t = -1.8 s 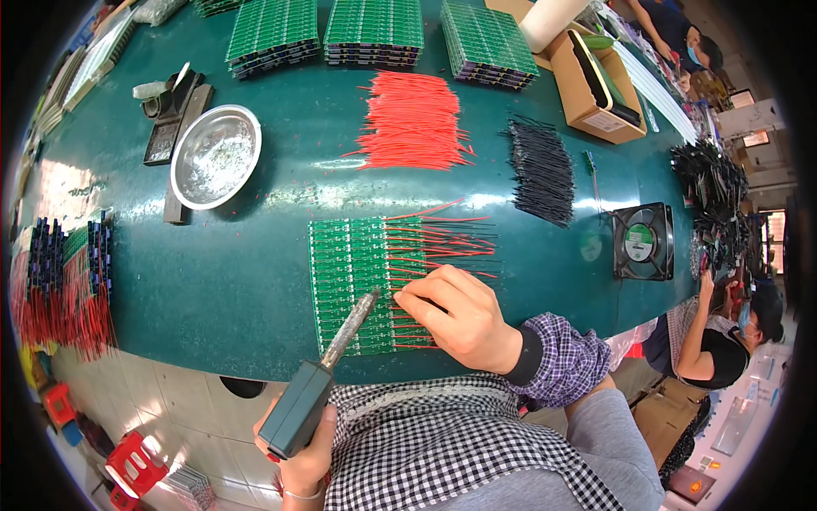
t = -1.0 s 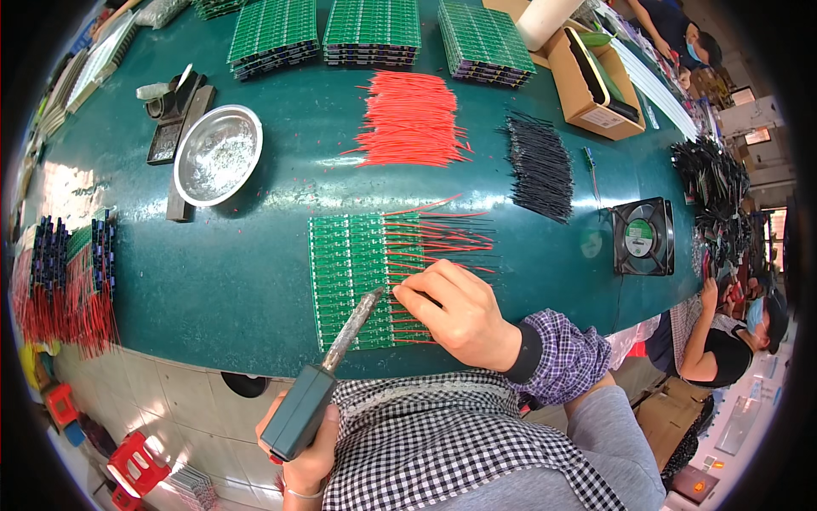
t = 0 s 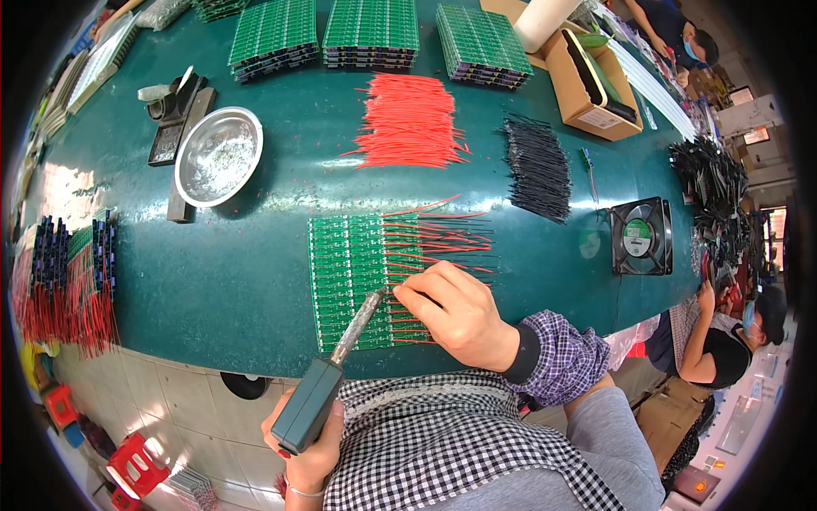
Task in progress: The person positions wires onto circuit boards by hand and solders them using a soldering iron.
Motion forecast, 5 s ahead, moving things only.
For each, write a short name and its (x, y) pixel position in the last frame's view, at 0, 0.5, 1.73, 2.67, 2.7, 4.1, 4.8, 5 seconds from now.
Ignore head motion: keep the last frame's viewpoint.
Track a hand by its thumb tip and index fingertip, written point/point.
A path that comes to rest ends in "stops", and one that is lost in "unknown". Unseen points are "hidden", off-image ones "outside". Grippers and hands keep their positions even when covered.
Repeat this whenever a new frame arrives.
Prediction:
soldering gun: (320, 381) (201, 396) (309, 383) hidden hidden (313, 389) (303, 397) (309, 392)
left hand: (333, 406)/(322, 394) (224, 396)/(192, 380) (325, 408)/(306, 388) unknown

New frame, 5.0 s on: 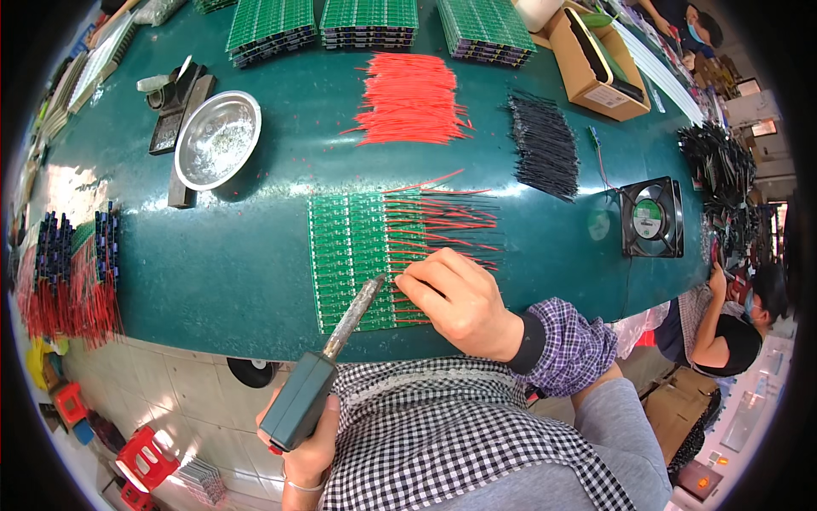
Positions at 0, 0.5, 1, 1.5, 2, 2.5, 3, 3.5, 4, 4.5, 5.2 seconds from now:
soldering gun: (311, 377) (316, 376) (309, 379) (309, 382) (321, 383) (314, 388) (319, 388) (309, 390) (314, 391) (322, 390) (312, 394)
small bunch of black wires: (428, 284) (428, 285) (428, 285) (432, 296) (432, 296) (431, 296) (431, 295) (430, 294) (432, 305) stops
left hand: (328, 399)/(310, 386) (333, 398)/(317, 386) (333, 400)/(313, 389) (333, 403)/(312, 394) (335, 405)/(322, 395) (332, 409)/(318, 399) (334, 407)/(323, 399) (332, 408)/(313, 399) (332, 411)/(315, 401) (337, 410)/(324, 403) (333, 413)/(315, 402)
right hand: (418, 297)/(408, 280) (417, 299)/(403, 278) (418, 300)/(408, 280) (423, 306)/(408, 288) (423, 308)/(412, 289) (421, 307)/(406, 287) (420, 308)/(412, 287) (420, 308)/(411, 289) (417, 315)/(406, 296) stops

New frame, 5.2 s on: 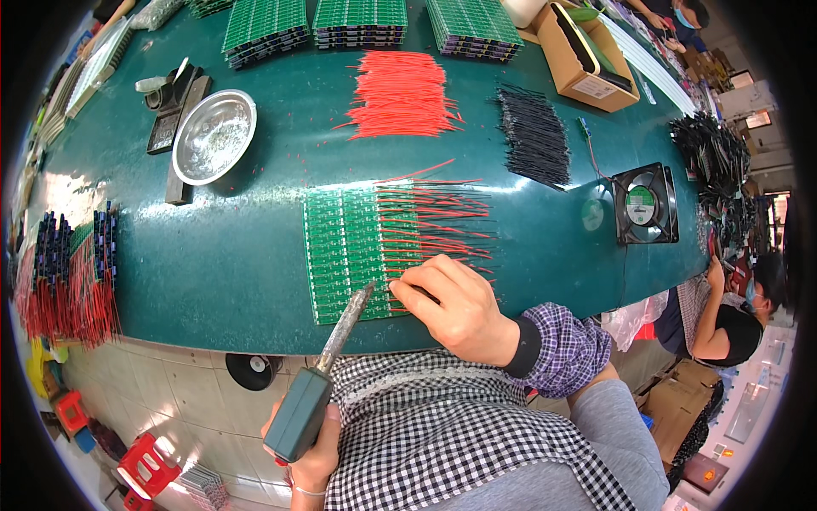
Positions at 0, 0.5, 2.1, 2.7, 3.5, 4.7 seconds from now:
soldering gun: (309, 390) (314, 394) (77, 369) (164, 346) (263, 382) (327, 399)
few black wires: hidden hidden hidden (526, 148) (461, 257) (443, 303)
left hand: (331, 409)/(312, 398) (330, 413)/(316, 402) (145, 366)/(120, 369) (205, 351)/(182, 341) (302, 410)/(263, 373) (345, 420)/(329, 412)
right hand: (413, 305)/(399, 285) (418, 311)/(404, 293) (471, 301)/(480, 286) (519, 150)/(523, 148) (462, 273)/(454, 260) (432, 312)/(421, 304)

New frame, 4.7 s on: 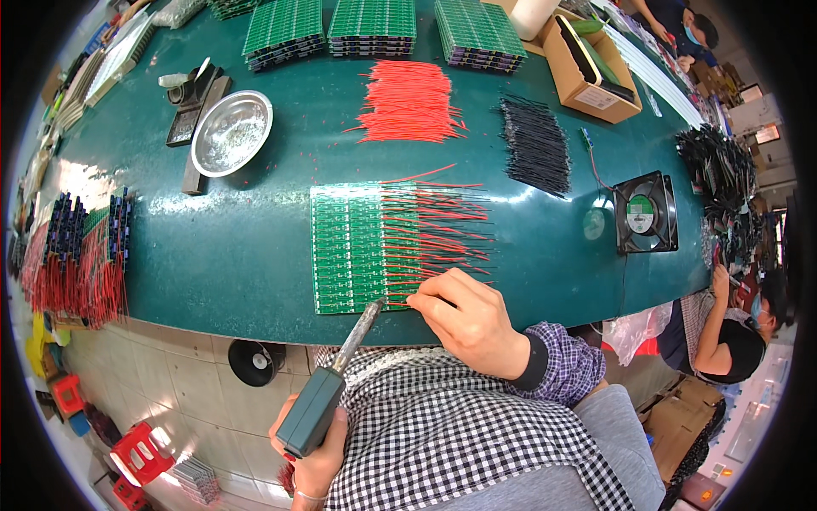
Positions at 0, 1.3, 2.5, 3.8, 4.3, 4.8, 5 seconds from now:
soldering gun: (323, 390) (317, 397) (303, 392) (258, 257) (284, 262) stops
few black wires: (440, 300) (425, 309) (424, 308) hidden hidden hidden hidden
left hand: (339, 411)/(324, 402) (334, 418)/(318, 410) (328, 407)/(305, 400) (293, 281)/(286, 254) (322, 291)/(315, 262) stops
right hand: (429, 310)/(419, 300) (410, 316)/(402, 308) (409, 315)/(403, 306) (382, 261)/(376, 197) (428, 275)/(428, 211) (410, 317)/(411, 242) (463, 294)/(484, 239)

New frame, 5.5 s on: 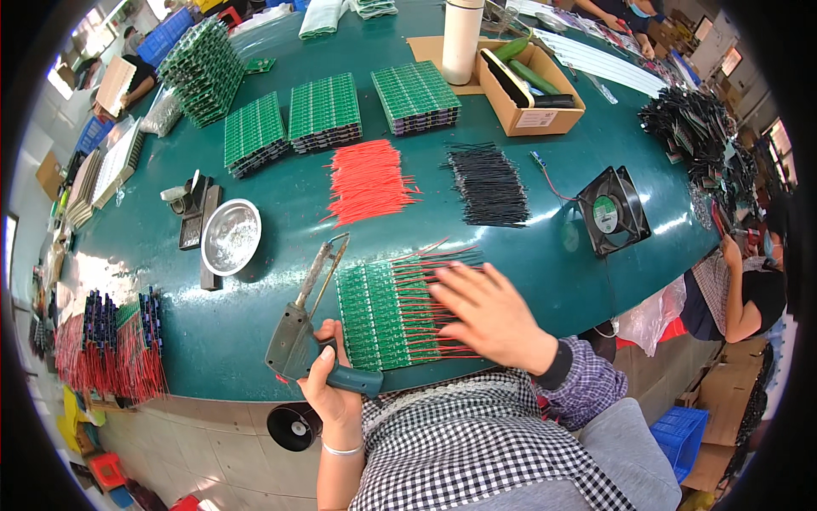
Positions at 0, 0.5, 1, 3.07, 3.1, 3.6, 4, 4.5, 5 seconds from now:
soldering gun: (294, 332) (290, 336) (287, 333) (286, 338) (283, 342) (268, 350) (270, 349) (276, 347) (268, 346)
small bunch of red wires: hidden hidden hidden hidden hidden hidden hidden (357, 178) (400, 187)
left hand: (327, 351)/(322, 332) (323, 352)/(316, 332) (318, 350)/(317, 331) (318, 355)/(295, 330) (318, 358)/(288, 331) (301, 367)/(274, 339) (305, 366)/(280, 339) (311, 365)/(288, 338) (302, 365)/(286, 339)
right hand: (447, 335)/(439, 286) (429, 301)/(428, 237) (436, 275)/(433, 259) (400, 201)/(396, 190) (393, 192)/(389, 186) (361, 182)/(363, 180) (362, 182)/(360, 177) (365, 183)/(359, 178) (397, 235)/(397, 228)

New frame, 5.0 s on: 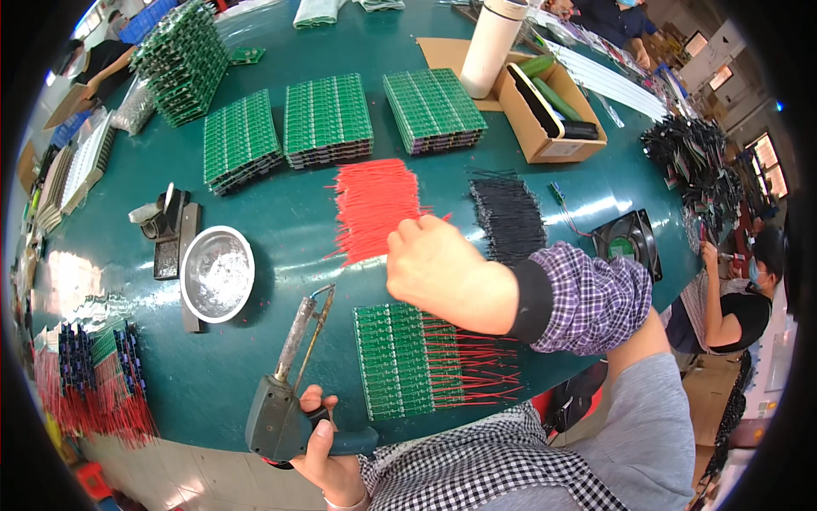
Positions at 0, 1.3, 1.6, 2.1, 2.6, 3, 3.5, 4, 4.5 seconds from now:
soldering gun: (278, 406) (329, 422) (338, 416) (341, 411) (268, 450) (229, 422) (327, 429) (336, 429) (328, 427)
small bunch of red wires: (421, 220) (394, 313) (394, 313) (393, 312) (393, 313) (389, 315) (394, 324) stops
left hand: (321, 425)/(297, 396) (343, 435)/(318, 421) (349, 434)/(323, 418) (365, 429)/(333, 418) (299, 441)/(265, 426) (262, 436)/(242, 414) (345, 444)/(319, 426) (352, 445)/(329, 431) (348, 439)/(323, 425)
right hand: (416, 274)/(416, 267) (410, 320)/(405, 308) (409, 320)/(406, 309) (413, 325)/(402, 308) (410, 320)/(405, 309) (406, 322)/(402, 309) (412, 332)/(406, 318) stops

